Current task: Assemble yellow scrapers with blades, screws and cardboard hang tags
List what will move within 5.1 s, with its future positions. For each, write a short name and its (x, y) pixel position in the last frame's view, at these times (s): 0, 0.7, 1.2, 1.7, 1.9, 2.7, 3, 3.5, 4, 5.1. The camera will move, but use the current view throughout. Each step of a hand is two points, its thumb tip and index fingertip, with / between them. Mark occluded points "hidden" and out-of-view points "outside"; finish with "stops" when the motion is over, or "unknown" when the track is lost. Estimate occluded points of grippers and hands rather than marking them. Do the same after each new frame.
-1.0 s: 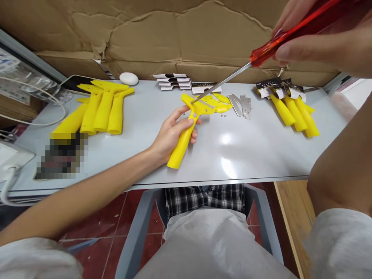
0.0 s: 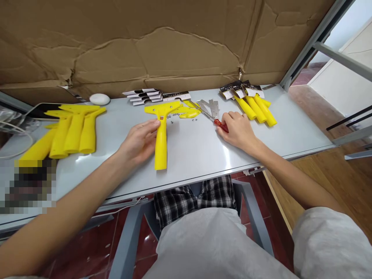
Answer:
yellow plastic scraper: (162, 130) (161, 129) (161, 130) (165, 120) (166, 121) (178, 137) stops
left hand: (166, 123)/(162, 123) (167, 122)/(163, 122) (168, 122)/(163, 121) (172, 114)/(167, 113) (174, 114)/(171, 114) (172, 122)/(170, 119) (170, 126)/(171, 122) (166, 120)/(166, 121) (145, 103)/(142, 103) (155, 115)/(154, 107)
right hand: (220, 127)/(224, 125) (217, 125)/(226, 120) (216, 125)/(225, 121) (198, 118)/(206, 117) (187, 118)/(190, 118) (184, 139)/(186, 127) (184, 140)/(185, 129) (182, 139)/(184, 130) (209, 114)/(209, 107) (204, 118)/(205, 107)

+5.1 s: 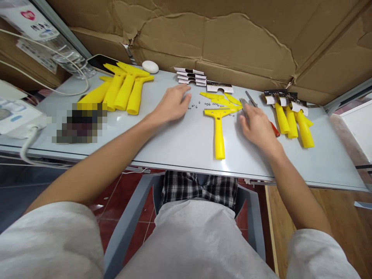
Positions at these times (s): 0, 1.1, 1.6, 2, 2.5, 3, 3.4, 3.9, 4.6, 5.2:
yellow plastic scraper: (219, 130) (219, 130) (219, 130) (219, 130) (219, 130) (219, 130) (222, 128) (221, 128) (225, 132) (226, 131)
black and white cardboard hang tag: (220, 88) (220, 88) (220, 88) (221, 87) (223, 86) (232, 114) (228, 145) (234, 153) (227, 145) (225, 144)
left hand: (198, 99)/(196, 91) (204, 130)/(200, 113) (205, 130)/(201, 114) (205, 130)/(202, 115) (204, 130)/(209, 121) (204, 124)/(207, 117) (209, 129)/(216, 127) (211, 126)/(222, 121) (224, 149)/(230, 145) (226, 149)/(236, 138)
right hand: (241, 117)/(242, 107) (224, 130)/(233, 116) (235, 110)/(234, 111) unknown

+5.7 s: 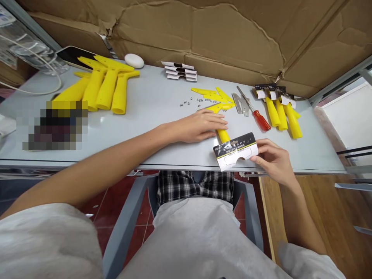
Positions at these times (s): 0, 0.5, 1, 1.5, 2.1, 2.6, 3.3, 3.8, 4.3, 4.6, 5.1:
yellow plastic scraper: (220, 128) (218, 129) (217, 129) (217, 130) (214, 123) (214, 124) (219, 144) (216, 130) stops
black and white cardboard hang tag: (235, 151) (230, 153) (228, 147) (224, 145) (224, 140) (221, 140) (214, 127) (210, 111) stops
left hand: (215, 132)/(228, 131) (215, 130)/(224, 131) (215, 135)/(225, 129) (216, 136)/(222, 136) (220, 163)/(231, 161) (216, 150)/(223, 150) (207, 135)/(214, 135) (202, 119)/(210, 117) (200, 116)/(208, 109) (194, 124)/(196, 112) (194, 132)/(192, 117)
right hand: (248, 157)/(251, 157) (243, 160)/(245, 160) (236, 152)/(239, 152) (234, 148)/(238, 153) (231, 155)/(235, 156) (221, 152)/(225, 152) (227, 170)/(229, 167) (222, 158)/(225, 155) (227, 147)/(225, 134) (230, 130)/(229, 117) (223, 133)/(228, 117)

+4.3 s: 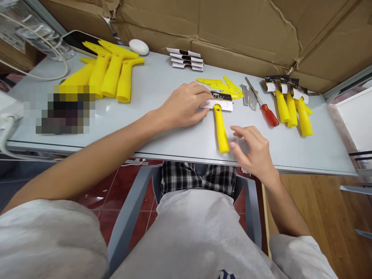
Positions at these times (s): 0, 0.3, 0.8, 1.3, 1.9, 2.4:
left hand: (205, 108)/(214, 100) (199, 115)/(201, 104) (198, 123)/(197, 108) stops
right hand: (232, 141)/(230, 127) (236, 124)/(235, 110) (228, 126)/(234, 110) unknown

